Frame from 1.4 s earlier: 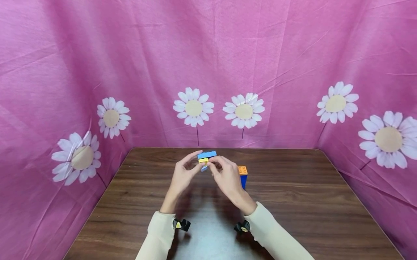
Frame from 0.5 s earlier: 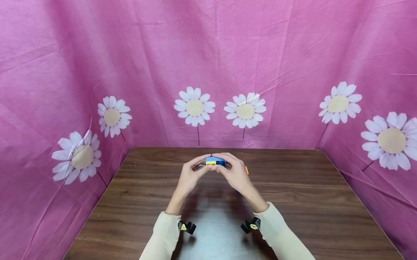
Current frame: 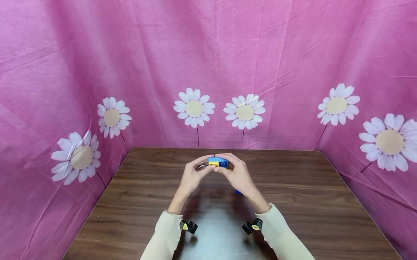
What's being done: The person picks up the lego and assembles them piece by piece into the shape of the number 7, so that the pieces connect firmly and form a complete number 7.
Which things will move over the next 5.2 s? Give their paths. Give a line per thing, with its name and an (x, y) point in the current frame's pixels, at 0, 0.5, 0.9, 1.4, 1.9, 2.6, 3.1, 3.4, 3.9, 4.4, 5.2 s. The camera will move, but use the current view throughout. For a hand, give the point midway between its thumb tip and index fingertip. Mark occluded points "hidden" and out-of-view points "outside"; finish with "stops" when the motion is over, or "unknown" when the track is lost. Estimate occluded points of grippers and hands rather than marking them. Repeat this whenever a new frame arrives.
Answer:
long sky-blue lego brick: (218, 161) (220, 162) (220, 162) (220, 163) (217, 163) (223, 163) (228, 164) stops
small yellow lego plate: (214, 164) (215, 165) (215, 165) (214, 167) hidden hidden hidden hidden hidden (225, 170) (225, 170)
dark blue lego column with orange top plate: (238, 192) (238, 192) (238, 192) (238, 192) (238, 192) (239, 180) (238, 180) (238, 180) (239, 180) stops
left hand: (218, 162) (220, 164) (220, 164) (218, 159) (224, 162) (230, 164) (236, 164) (237, 164) stops
right hand: (219, 162) (221, 164) (221, 164) (219, 164) (225, 165) (244, 171) stops

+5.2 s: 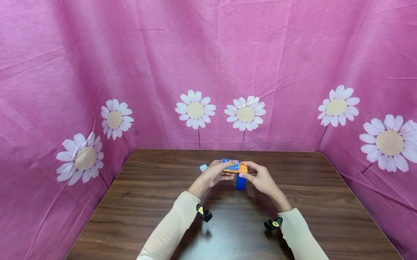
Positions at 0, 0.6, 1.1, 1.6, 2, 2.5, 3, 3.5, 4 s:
left hand: (241, 164) (243, 167) (242, 166) (242, 167) (242, 167) (242, 167) (239, 163) (219, 159) (210, 167)

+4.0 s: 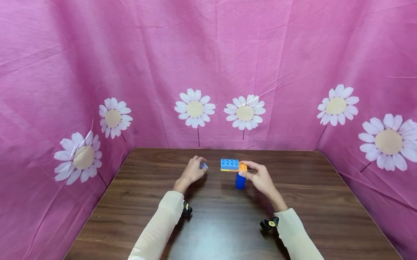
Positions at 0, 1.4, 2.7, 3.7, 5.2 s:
long sky-blue lego brick: (230, 164) (230, 164) (223, 165) stops
dark blue lego column with orange top plate: (241, 178) (241, 179) (234, 178) (228, 179) (228, 179)
small pale blue lego brick: (204, 167) (203, 162) (226, 157) (230, 163) (229, 165)
left hand: (210, 166) (207, 163) (231, 160) (234, 166) (234, 167)
right hand: (244, 168) (245, 171) (237, 172) (231, 172) (230, 172)

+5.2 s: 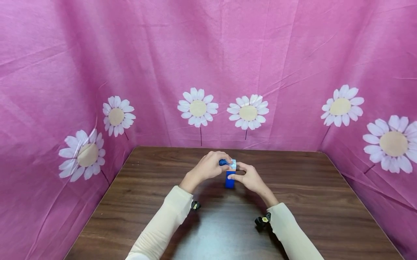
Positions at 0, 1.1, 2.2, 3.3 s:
left hand: (236, 167) (224, 163) (219, 160) (220, 162)

